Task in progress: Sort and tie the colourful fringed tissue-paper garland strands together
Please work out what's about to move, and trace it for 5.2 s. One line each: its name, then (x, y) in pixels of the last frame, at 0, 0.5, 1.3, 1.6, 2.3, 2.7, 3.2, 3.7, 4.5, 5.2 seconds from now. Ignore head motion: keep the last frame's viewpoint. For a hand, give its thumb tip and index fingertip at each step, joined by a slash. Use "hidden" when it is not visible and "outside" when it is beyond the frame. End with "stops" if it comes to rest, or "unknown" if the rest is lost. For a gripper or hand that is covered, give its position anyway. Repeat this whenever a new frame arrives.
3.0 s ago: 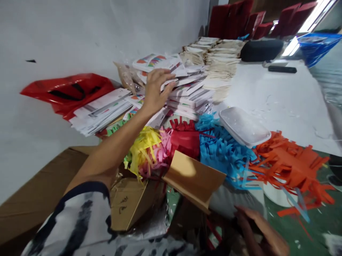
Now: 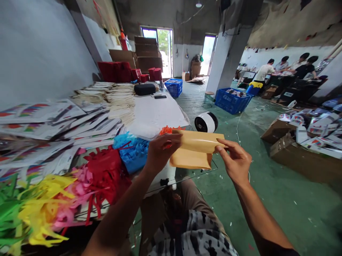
tan glossy paper sheet: (195, 149) (189, 156) (191, 173) (193, 175) (197, 179) (193, 177) (190, 179) (192, 180) (193, 184) (185, 175)
left hand: (181, 144)/(181, 136) (179, 142)/(176, 140) (182, 152)/(179, 150) (188, 154)/(188, 150) (179, 141)/(183, 159) (177, 145)/(172, 160) (177, 145)/(181, 151) (184, 153)/(185, 152) (183, 157)/(182, 154) (167, 153)/(170, 153)
right hand: (218, 147)/(218, 141) (213, 144)/(215, 144) (210, 150)/(209, 153) (211, 152)/(211, 154) (219, 153)/(218, 155) (214, 159)/(212, 159) (213, 157)/(212, 157) (208, 158)/(207, 157) (202, 157)/(202, 156) (192, 158)/(193, 155)

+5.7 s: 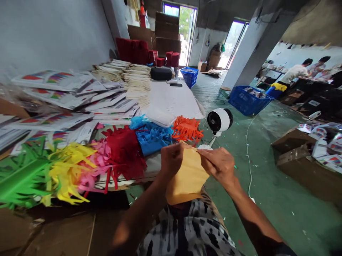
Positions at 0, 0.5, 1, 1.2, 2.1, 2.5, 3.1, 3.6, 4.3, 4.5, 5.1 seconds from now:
tan glossy paper sheet: (188, 175) (193, 177) (188, 181) (188, 180) (187, 184) (188, 185) (182, 181) (113, 145) (99, 124) stops
left hand: (186, 147)/(190, 148) (192, 150)/(190, 149) (192, 154)/(190, 157) (192, 155)/(187, 159) (195, 158)/(187, 162) (195, 158)/(188, 163) (185, 160)/(181, 158) (90, 125)/(91, 132) unknown
right hand: (204, 156)/(198, 153) (205, 151)/(203, 149) (202, 153)/(198, 152) (198, 154)/(196, 150) (195, 153)/(192, 153) (196, 153)/(196, 155) (186, 153)/(185, 152) (176, 151)/(174, 148) (184, 189)/(166, 190) (190, 129)/(190, 135) (192, 125)/(191, 126)

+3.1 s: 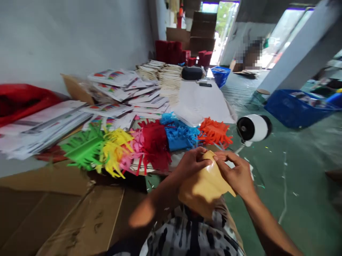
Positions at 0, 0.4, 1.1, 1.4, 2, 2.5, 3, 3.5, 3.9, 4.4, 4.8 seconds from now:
tan glossy paper sheet: (206, 183) (149, 136) (130, 119) stops
left hand: (214, 163)/(208, 160) (136, 116)/(134, 121) unknown
right hand: (215, 156)/(214, 155) (204, 152)/(201, 148) (225, 196)/(208, 191) (224, 132)/(222, 138) (219, 128)/(219, 128) (222, 128)/(220, 130) (224, 127)/(222, 130) (225, 127)/(224, 129) (220, 126)/(220, 125) (224, 129)/(221, 130) (224, 131)/(223, 132)

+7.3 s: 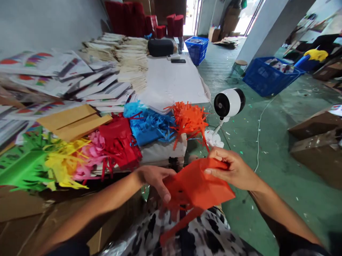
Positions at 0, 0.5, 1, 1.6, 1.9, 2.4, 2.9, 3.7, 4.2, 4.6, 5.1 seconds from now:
orange fringed tissue sheet: (197, 186) (183, 153) (183, 154) (181, 151) (181, 151) (184, 150) (183, 149) (184, 153) (183, 154) (181, 154) (184, 153)
left hand: (169, 201)/(180, 199) (180, 168)/(181, 146) (180, 164)/(184, 159) (172, 152)/(170, 155) (172, 152)/(170, 154) (182, 159)/(187, 153) (182, 164)/(186, 157) (178, 165)/(186, 160) (175, 158)/(176, 158) (174, 152)/(170, 154) (180, 158)/(185, 154)
right hand: (205, 170)/(213, 168) (186, 147)/(187, 140) (191, 164)/(186, 158) (190, 151)/(191, 152) (190, 150)/(193, 152) (195, 148)/(197, 148) (191, 163)/(185, 155) (194, 162)/(188, 160) (190, 157)/(190, 158) (191, 154)/(194, 156) (191, 154)/(192, 152)

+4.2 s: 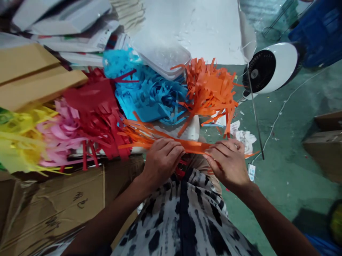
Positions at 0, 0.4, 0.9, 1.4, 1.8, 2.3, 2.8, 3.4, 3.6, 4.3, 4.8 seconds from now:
left hand: (183, 152)/(184, 151) (181, 142)/(176, 144) (191, 154)/(197, 150) (187, 157)/(197, 152) (177, 161)/(186, 156) (181, 158)/(181, 157) (180, 150)/(178, 147) (164, 156)/(173, 152) (189, 156)/(190, 157) (185, 148)/(180, 148) (170, 156)/(181, 152)
right hand: (204, 153)/(203, 153) (206, 148)/(208, 150) (205, 147)/(207, 144) (239, 164)/(230, 157) (202, 159)/(200, 155) (206, 157)/(206, 157) (205, 152)/(207, 151) (212, 162)/(206, 156) (209, 160)/(206, 155) (204, 150)/(207, 150) (206, 159)/(200, 153)

